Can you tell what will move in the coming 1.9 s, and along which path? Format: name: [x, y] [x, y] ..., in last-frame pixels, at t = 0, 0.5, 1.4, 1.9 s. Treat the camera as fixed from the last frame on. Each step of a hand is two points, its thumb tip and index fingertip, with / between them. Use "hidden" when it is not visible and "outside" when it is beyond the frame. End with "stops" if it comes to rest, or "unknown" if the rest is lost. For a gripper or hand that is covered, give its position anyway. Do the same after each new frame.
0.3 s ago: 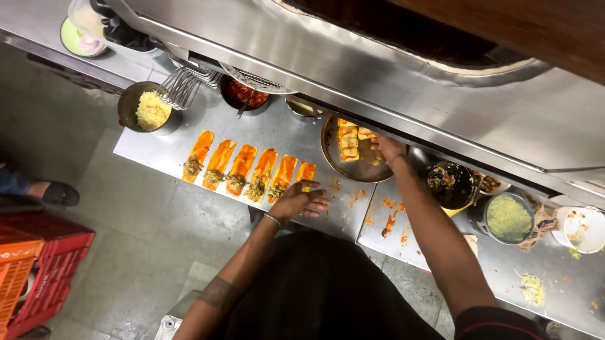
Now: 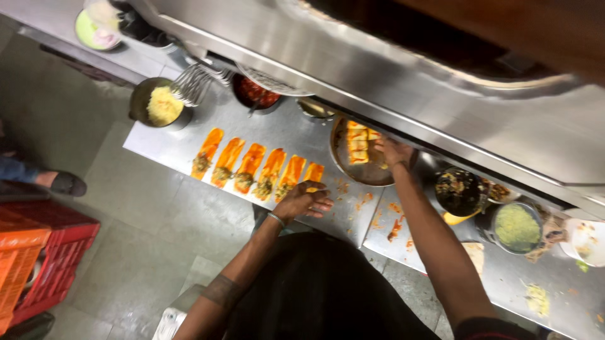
sauced pasta strip with filling: [313, 176] [313, 176] [307, 189] [306, 191]
left hand: [325, 193]/[326, 188] [292, 211]/[294, 206] [293, 216]/[294, 210] [293, 226]/[290, 216]
right hand: [380, 122]/[385, 120] [334, 198]/[335, 190] [311, 222]/[310, 214] [309, 227]/[307, 216]

